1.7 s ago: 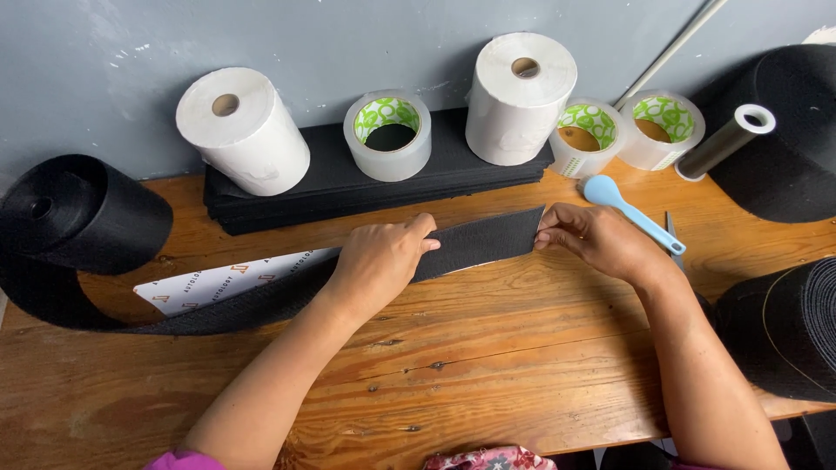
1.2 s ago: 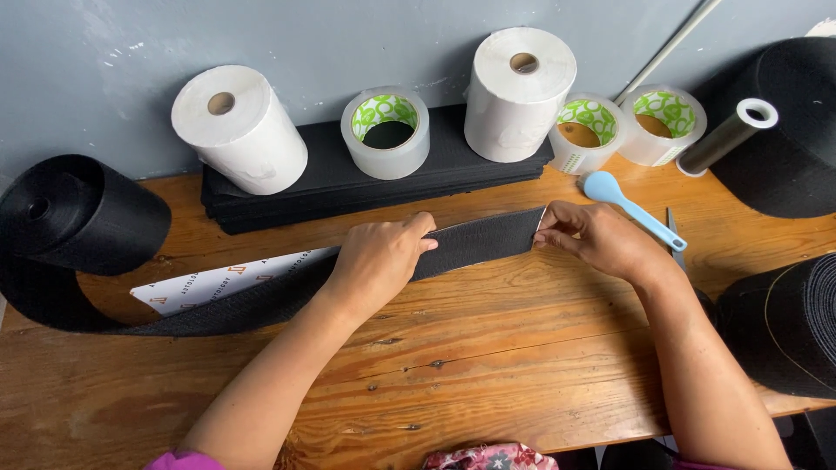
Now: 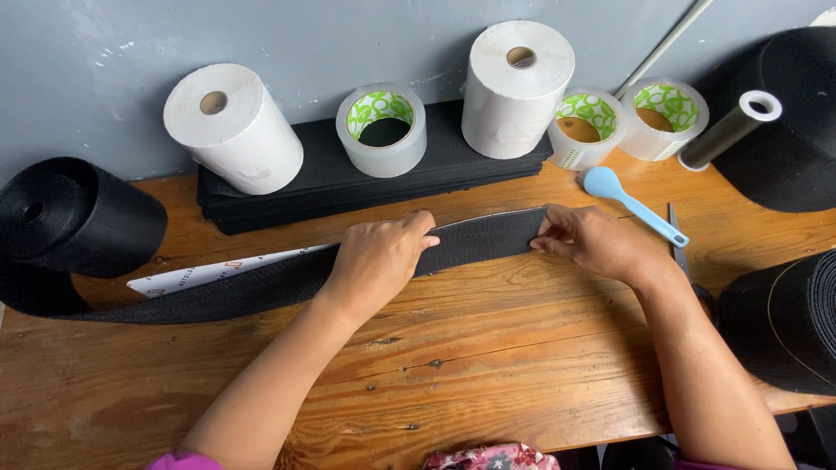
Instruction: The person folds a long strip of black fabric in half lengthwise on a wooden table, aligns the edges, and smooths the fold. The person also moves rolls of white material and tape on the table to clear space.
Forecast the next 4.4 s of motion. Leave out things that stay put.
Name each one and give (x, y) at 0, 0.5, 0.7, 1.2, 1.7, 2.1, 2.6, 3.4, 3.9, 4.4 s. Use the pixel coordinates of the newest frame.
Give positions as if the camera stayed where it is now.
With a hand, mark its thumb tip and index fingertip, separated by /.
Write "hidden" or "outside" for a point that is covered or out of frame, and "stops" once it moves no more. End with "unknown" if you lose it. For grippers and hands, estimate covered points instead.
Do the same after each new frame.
right hand: (543, 248)/(544, 240) (541, 248)/(541, 242) (543, 252)/(541, 245) (539, 255)/(541, 247) (538, 254)/(539, 248) (542, 255)/(543, 247) (542, 256)/(542, 245) (545, 247)/(546, 243) (541, 248)/(546, 245) (536, 246)/(531, 217)

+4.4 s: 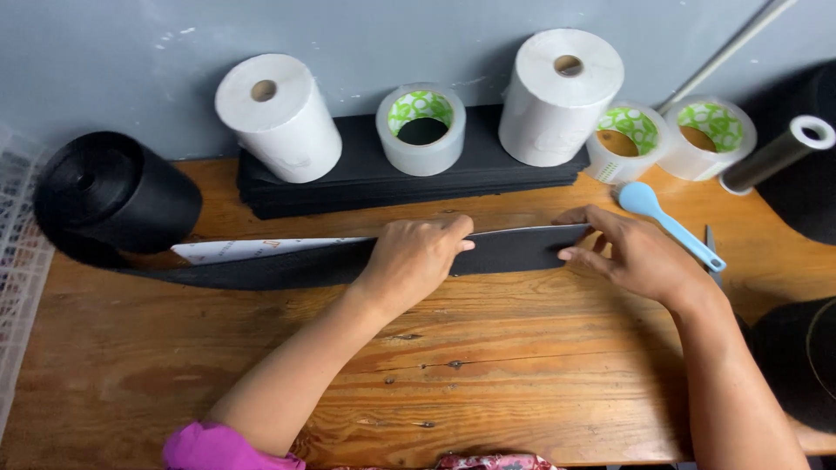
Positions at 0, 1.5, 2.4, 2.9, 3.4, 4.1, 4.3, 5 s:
long black fabric strip: (353, 262) (395, 270) (417, 256) (409, 255) stops
black panel with white printed backing: (353, 240) (456, 246) (488, 239) (475, 237) stops
left hand: (473, 242)/(453, 243) (321, 259)/(323, 249) (355, 269)/(353, 252) (331, 258)/(323, 253) (334, 257)/(326, 238) (330, 250)/(321, 252) stops
right hand: (566, 256)/(562, 227) (604, 250)/(617, 173) (571, 241)/(582, 235) (598, 235)/(601, 221) stops

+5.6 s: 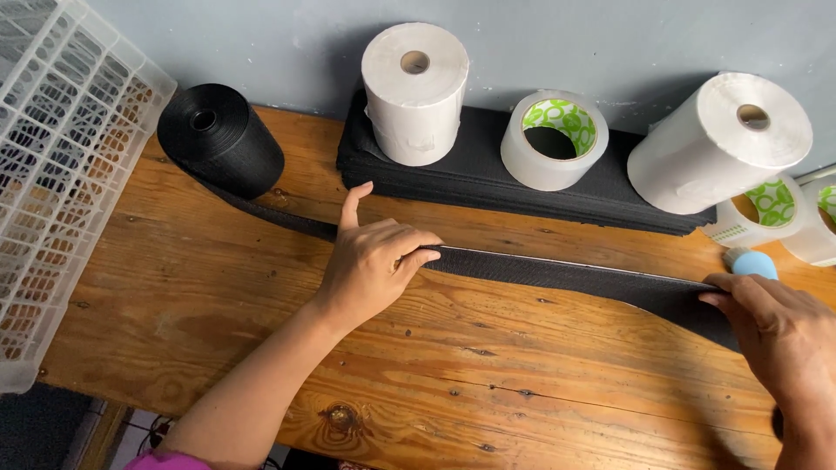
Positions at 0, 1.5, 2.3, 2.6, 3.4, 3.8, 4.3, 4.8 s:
long black fabric strip: (503, 268) (504, 268) (506, 270) (510, 277) (483, 250) (473, 248) (462, 250) (460, 252)
black panel with white printed backing: (581, 266) (582, 267) (550, 267) (549, 273) (510, 237) (497, 239) (493, 239) (490, 243)
left hand: (439, 248)/(437, 244) (440, 248)/(436, 248) (430, 262)/(425, 237) (422, 252)/(419, 246) (344, 210)/(342, 201) (348, 213)/(348, 205) (346, 221)/(347, 211) (348, 225)/(364, 210)
right hand: (707, 291)/(712, 282) (709, 296)/(713, 284) (650, 291)/(652, 287) (634, 295)/(653, 295) (683, 287)/(688, 286) (695, 298)/(693, 296) (696, 297)/(688, 291) (687, 295)/(668, 278)

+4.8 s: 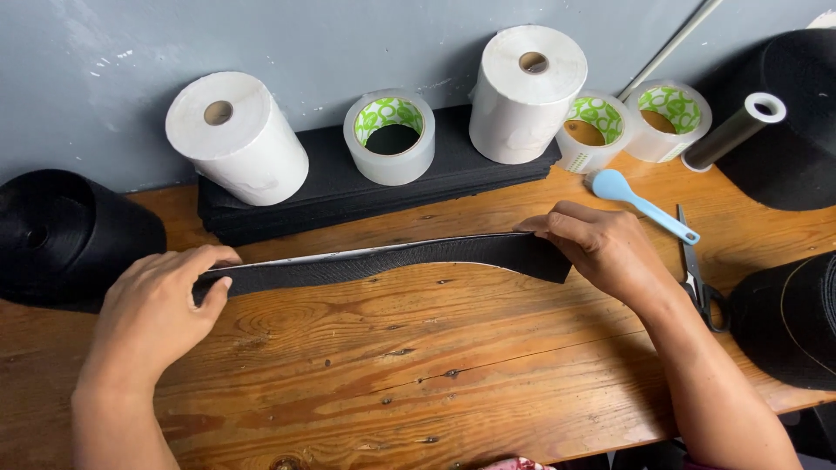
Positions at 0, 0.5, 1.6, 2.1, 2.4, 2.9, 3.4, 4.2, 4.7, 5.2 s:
long black fabric strip: (333, 270) (333, 271) (315, 261) (305, 277) stops
black panel with white printed backing: (359, 251) (373, 253) (330, 238) (303, 253) stops
left hand: (219, 284)/(232, 264) (414, 254)/(433, 223) (384, 232)/(399, 223) (424, 245)/(426, 238) (422, 251)/(419, 247) (423, 252)/(419, 252) stops
right hand: (545, 232)/(525, 223) (541, 231)/(525, 231) (529, 248)/(534, 263) (523, 248)/(530, 259) (522, 250)/(532, 256) (526, 258)/(530, 263) (527, 257)/(531, 255) (527, 269)/(527, 257) (527, 269)/(524, 255) (527, 269)/(520, 252)

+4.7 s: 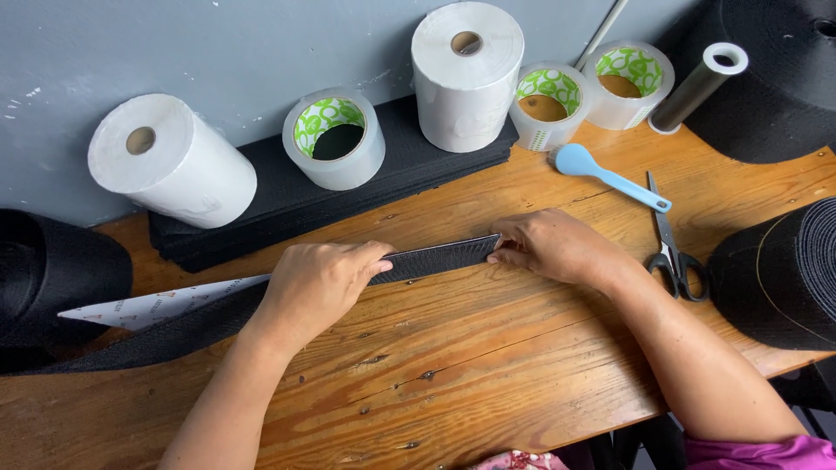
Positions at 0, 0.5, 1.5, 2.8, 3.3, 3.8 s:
long black fabric strip: (259, 302) (259, 301) (260, 302) (325, 282) (318, 285) (194, 344)
black panel with white printed backing: (261, 278) (262, 277) (265, 276) (329, 265) (369, 266) (396, 280)
left hand: (383, 261)/(384, 259) (384, 260)/(384, 256) (384, 257)/(384, 255) (296, 294)/(295, 272) (245, 310)/(242, 299) (283, 352)/(318, 313)
right hand: (499, 258)/(495, 242) (498, 258)/(490, 241) (491, 243)/(506, 245) (521, 225)/(534, 223) (556, 199)/(549, 191) (590, 211)/(557, 219)

